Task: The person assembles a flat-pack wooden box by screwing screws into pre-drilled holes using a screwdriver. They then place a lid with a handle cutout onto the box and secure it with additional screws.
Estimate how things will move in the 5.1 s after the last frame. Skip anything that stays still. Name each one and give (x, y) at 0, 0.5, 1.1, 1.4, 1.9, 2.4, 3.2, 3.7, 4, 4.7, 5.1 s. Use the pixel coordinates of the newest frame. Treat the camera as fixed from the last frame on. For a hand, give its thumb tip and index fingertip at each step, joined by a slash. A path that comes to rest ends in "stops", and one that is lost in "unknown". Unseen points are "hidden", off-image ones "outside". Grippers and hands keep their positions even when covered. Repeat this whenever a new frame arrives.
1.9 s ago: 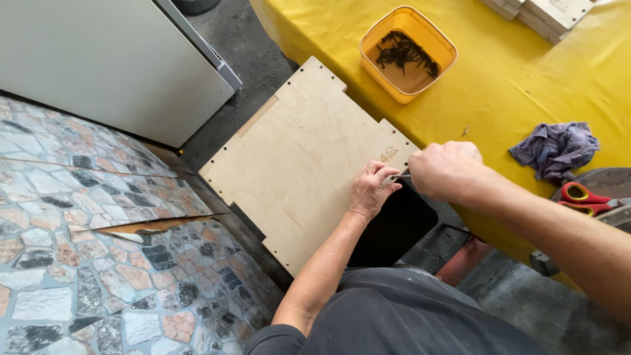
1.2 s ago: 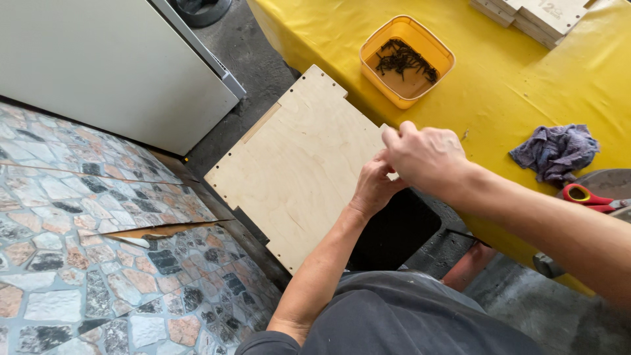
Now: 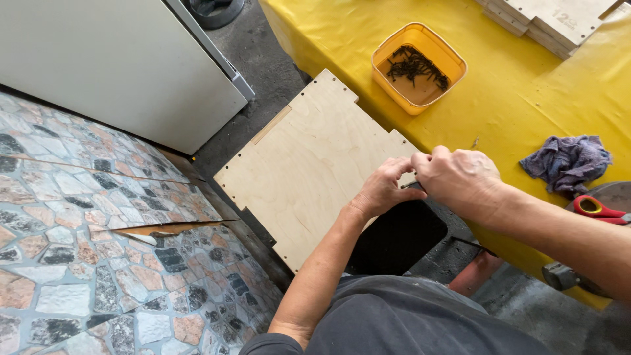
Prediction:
blue-handled screwdriver with red cap: (416, 184) (418, 171) (412, 172) (419, 161) (415, 169) (414, 176) (409, 185) (410, 183) (410, 181) (411, 178) (412, 176)
left hand: (421, 195)/(419, 166) (413, 186)/(417, 165) (420, 186)/(408, 164) (418, 179)/(414, 160) (424, 181)/(414, 163) (419, 185)/(420, 168) (419, 188)/(416, 169) (388, 210)/(376, 175) (387, 212)/(373, 170) stops
right hand: (428, 183)/(429, 165) (417, 181)/(412, 166) (402, 168)/(431, 165) (425, 180)/(412, 162) (411, 180)/(436, 167) (422, 181)/(417, 168) (432, 183)/(429, 173) (412, 182)/(411, 173) (421, 178)/(422, 173) (428, 185)/(425, 178) (418, 169)/(419, 158)

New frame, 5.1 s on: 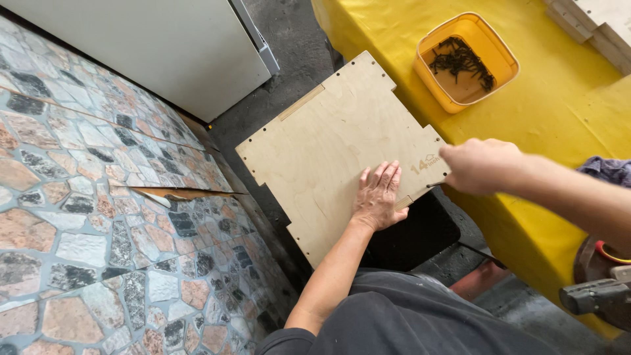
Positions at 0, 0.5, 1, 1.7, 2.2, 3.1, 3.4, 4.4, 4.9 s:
blue-handled screwdriver with red cap: (445, 181) (449, 180) hidden hidden (459, 179) (452, 179) (450, 181) (443, 187) (453, 181)
right hand: (453, 176)/(455, 164) (477, 184)/(475, 177) (453, 187)/(460, 185) (462, 195)/(455, 185) (468, 191)/(486, 184) (457, 187)/(469, 175) (442, 189)/(444, 183) (463, 199)/(460, 189) (461, 185)/(460, 165)

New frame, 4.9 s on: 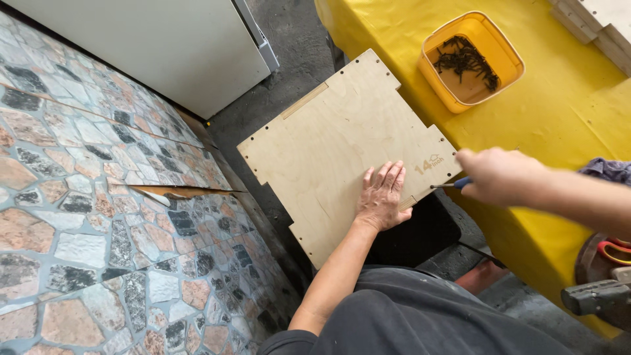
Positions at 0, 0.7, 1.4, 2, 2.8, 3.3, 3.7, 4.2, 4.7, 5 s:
blue-handled screwdriver with red cap: (458, 183) (460, 179) (447, 188) (453, 187) (462, 185) (436, 194) (461, 177) (440, 189) (456, 178) (448, 183)
right hand: (467, 188)/(466, 168) (462, 185)/(469, 163) (475, 198)/(472, 188) (457, 192)/(459, 186) (466, 198)/(487, 190) (454, 210)/(452, 203) (458, 177)/(463, 170) (460, 199)/(456, 193) (471, 188)/(467, 167) (467, 190)/(460, 183)

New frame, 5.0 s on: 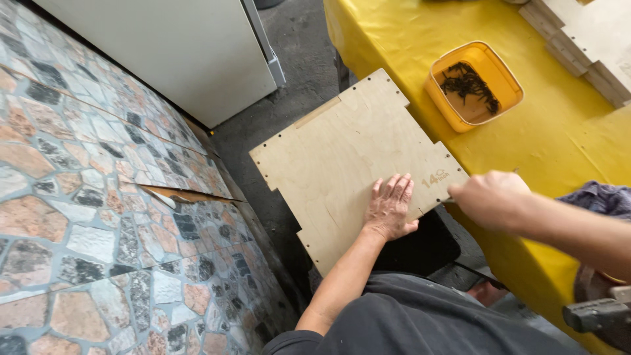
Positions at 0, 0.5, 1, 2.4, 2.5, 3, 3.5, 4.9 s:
blue-handled screwdriver with red cap: (453, 200) (488, 207) (492, 210) (393, 281) (393, 286) (386, 292) (379, 288) (358, 283)
left hand: (416, 224)/(410, 180) (427, 145)/(426, 130) (453, 96)/(449, 92) (340, 258)/(339, 257) (341, 259)/(340, 258) (343, 268)/(341, 247) (345, 266)/(342, 259) (345, 262)/(342, 258)
right hand: (471, 208)/(464, 200) (493, 225)/(511, 217) (498, 231)/(504, 219) (398, 303)/(404, 284) (395, 307)/(403, 287) (396, 320)/(400, 294) (395, 315)/(395, 295) (371, 295)/(370, 285)

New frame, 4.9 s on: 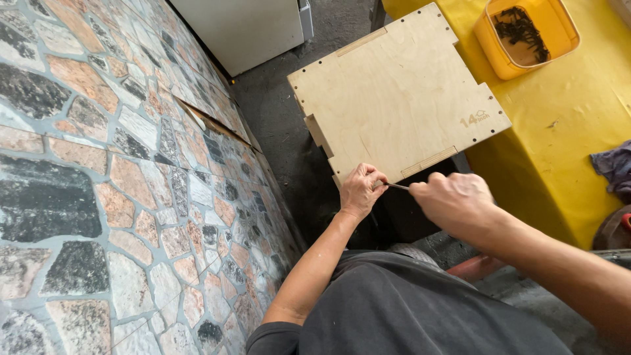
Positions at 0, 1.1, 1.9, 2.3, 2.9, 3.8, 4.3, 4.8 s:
blue-handled screwdriver with red cap: (411, 189) hidden (394, 186) (398, 183) (403, 178) (402, 178) (402, 183) (394, 179)
left hand: (385, 188)/(383, 183) (407, 186)/(390, 162) (408, 190)/(406, 176) (407, 184)/(406, 167) (419, 193)/(412, 168) (428, 191)/(410, 156) (427, 191)/(428, 162) (423, 180)/(404, 155)
right hand: (425, 198)/(422, 193) (408, 174)/(407, 176) (413, 189)/(411, 174) (397, 177)/(401, 163) (396, 186)/(421, 173) (395, 190)/(412, 167) (418, 184)/(405, 166) (399, 188)/(403, 160)

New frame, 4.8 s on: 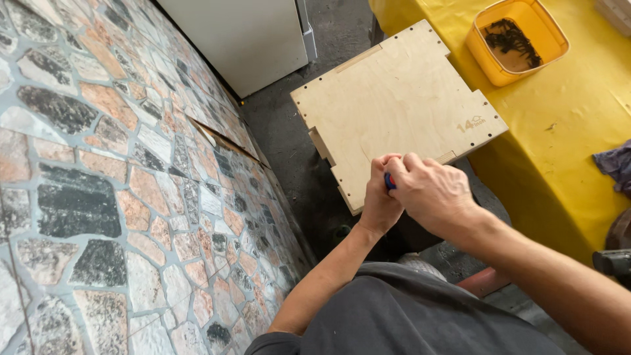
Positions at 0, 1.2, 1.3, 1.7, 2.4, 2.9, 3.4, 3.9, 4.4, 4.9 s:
blue-handled screwdriver with red cap: (389, 181) (390, 182) (391, 185) (400, 184) (396, 174) (400, 173) (410, 172) (410, 166) (397, 180) (405, 179)
plywood box marked 14: (396, 115) (396, 115) (396, 115) (396, 115) (399, 106) (402, 105) (406, 105) (401, 112) stops
left hand: (418, 182)/(398, 158) (409, 188)/(392, 173) (412, 188)/(395, 175) (419, 191)/(409, 185) (420, 178)/(410, 176) (422, 175)/(413, 171) (430, 175)/(420, 172) (424, 179)/(405, 152) (413, 169)/(405, 168) (419, 182)/(413, 177)
right hand: (394, 189)/(396, 162) (398, 194)/(389, 180) (398, 197)/(390, 184) (445, 147)/(447, 134) (452, 97)/(457, 105) (457, 94)/(461, 103) (468, 91)/(468, 78) (436, 172)/(405, 164) (404, 184)/(406, 168) (377, 163)/(372, 164)

